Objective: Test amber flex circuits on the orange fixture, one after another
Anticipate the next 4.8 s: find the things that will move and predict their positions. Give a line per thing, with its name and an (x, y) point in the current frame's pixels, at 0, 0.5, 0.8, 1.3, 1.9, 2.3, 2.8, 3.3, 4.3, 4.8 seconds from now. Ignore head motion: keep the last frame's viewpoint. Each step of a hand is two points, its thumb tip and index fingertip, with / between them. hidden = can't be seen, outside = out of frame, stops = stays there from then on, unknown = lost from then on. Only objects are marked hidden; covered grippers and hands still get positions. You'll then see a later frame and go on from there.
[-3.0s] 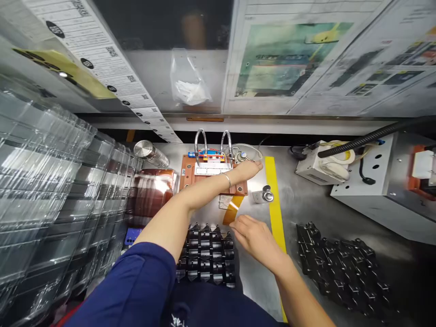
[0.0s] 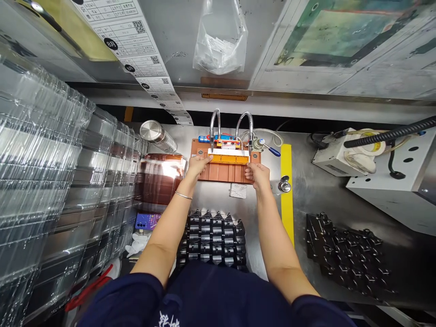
black ribbed plastic part: (240, 243) (240, 243) (240, 243) (240, 243) (237, 177) (231, 159) (230, 162) (231, 209) (17, 237) outside
left hand: (214, 156)/(204, 162) (213, 158)/(207, 162) (212, 158)/(206, 164) (211, 158)/(206, 165) (218, 188)/(218, 179) (219, 171)/(222, 166) (218, 166)/(216, 158) (210, 214)/(207, 201) unknown
right hand: (247, 164)/(250, 167) (244, 163)/(249, 167) (244, 163)/(248, 168) (245, 204)/(249, 197) (237, 191)/(232, 181) (250, 168)/(248, 160) (270, 151)/(271, 142) (252, 217)/(250, 199) (219, 277)/(214, 257) (267, 150)/(269, 142)

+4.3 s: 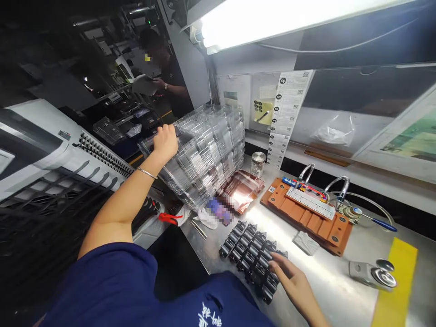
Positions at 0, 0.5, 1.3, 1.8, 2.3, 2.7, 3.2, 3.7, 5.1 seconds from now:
amber flex strip: hidden hidden hidden hidden hidden (239, 183) (244, 191) (239, 186) (237, 184)
black ribbed plastic part: (208, 161) (179, 138) stops
blue-handled valve lever: (384, 224) (374, 223) (373, 228) stops
clear backing film: hidden hidden hidden (245, 188) (276, 196) (274, 195) hidden hidden hidden
left hand: (180, 135)/(173, 128) (228, 199)/(232, 188) (229, 196)/(233, 195) (234, 194)/(231, 186) (232, 205)/(239, 199) (227, 188)/(232, 186) (230, 191)/(237, 188) (231, 196)/(235, 193) (232, 190)/(232, 194)
right hand: (272, 264)/(267, 256) (364, 218)/(370, 214) (257, 205)/(259, 205) (252, 194)/(255, 194) (282, 201)/(279, 207) (272, 206)/(271, 208) (253, 195)/(250, 197) (237, 200)/(236, 194) (231, 187)/(233, 190)

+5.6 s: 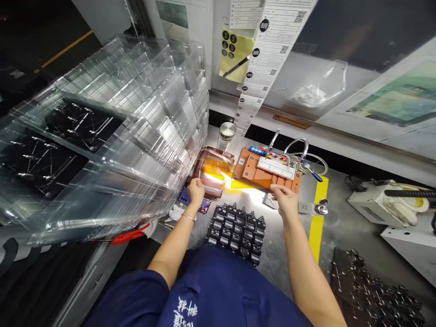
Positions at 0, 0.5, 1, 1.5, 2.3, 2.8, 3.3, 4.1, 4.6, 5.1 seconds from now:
amber flex strip: (249, 184) (304, 209) (303, 208) (293, 183) (279, 171) stops
black ribbed plastic part: (258, 241) (258, 241) (258, 241) (258, 241) (258, 241) (258, 241) (258, 241) (258, 241) (258, 241) (266, 233)
blue-handled valve lever: (317, 176) (317, 176) (330, 179) (327, 174) stops
left hand: (197, 181)/(200, 181) (197, 184)/(194, 179) (332, 187)/(338, 186) (282, 181)/(273, 181) (261, 167)/(261, 169) (262, 166)/(260, 168) (262, 166)/(260, 168) (266, 168)/(262, 169) stops
right hand: (275, 185)/(274, 187) (310, 215)/(305, 214) (313, 222)/(303, 220) (315, 188)/(312, 190) (292, 177)/(295, 183) (292, 177)/(296, 182) (291, 177)/(295, 182) (291, 177)/(294, 182) (292, 195)/(288, 199) (270, 234)/(269, 230)

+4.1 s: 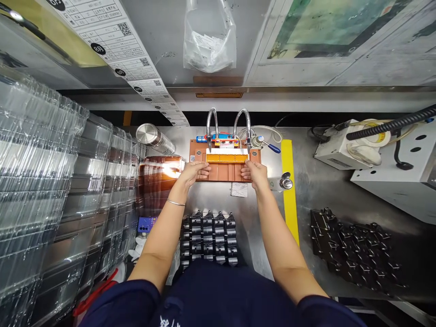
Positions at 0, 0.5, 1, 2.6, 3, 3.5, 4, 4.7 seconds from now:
black ribbed plastic part: (231, 239) (231, 239) (236, 229) (228, 175) (225, 220) hidden outside outside
left hand: (210, 163)/(208, 165) (210, 159)/(206, 164) (211, 159)/(206, 165) (215, 185)/(203, 172) (197, 248)/(202, 247) unknown
right hand: (243, 160)/(246, 165) (244, 185)/(246, 187) (238, 231)/(238, 225) unknown

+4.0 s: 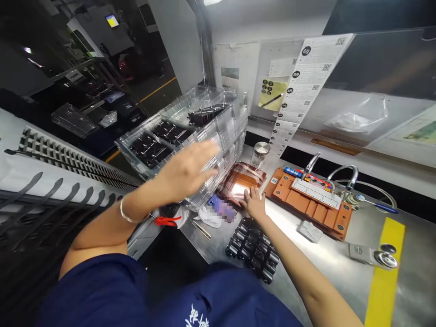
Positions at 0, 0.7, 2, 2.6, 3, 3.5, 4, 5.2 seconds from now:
amber flex strip: hidden (250, 187) (248, 189) (248, 188) (310, 193) (338, 244) (327, 243) (318, 205)
left hand: (216, 172)/(219, 153) (241, 190)/(242, 185) (244, 191)/(249, 191) (246, 192)/(252, 193) (228, 184)/(230, 181) (234, 189)/(242, 185) (346, 225)/(352, 223) (300, 194)/(295, 194)
right hand: (242, 198)/(244, 190) (246, 196)/(246, 190) (251, 189)/(246, 191) (249, 190)/(247, 193) (317, 196)/(320, 204) (347, 254)/(345, 256) (347, 263)/(334, 261) (342, 215)/(342, 218)

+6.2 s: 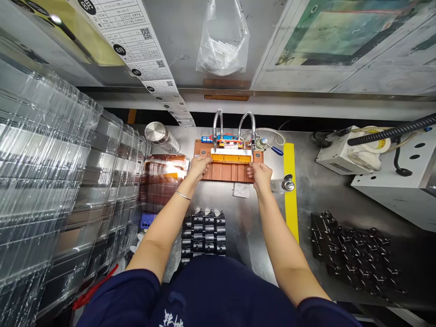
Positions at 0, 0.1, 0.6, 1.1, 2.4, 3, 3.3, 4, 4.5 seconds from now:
black ribbed plastic part: (221, 234) (221, 234) (221, 234) (221, 234) hidden (231, 172) (233, 160) (232, 170) (227, 212)
left hand: (213, 159)/(207, 161) (213, 159)/(207, 161) (212, 159)/(207, 161) (212, 159)/(208, 162) (198, 174)/(198, 175) (221, 178)/(223, 173) (221, 169)/(223, 163) (218, 177)/(209, 166) (199, 243)/(210, 235)

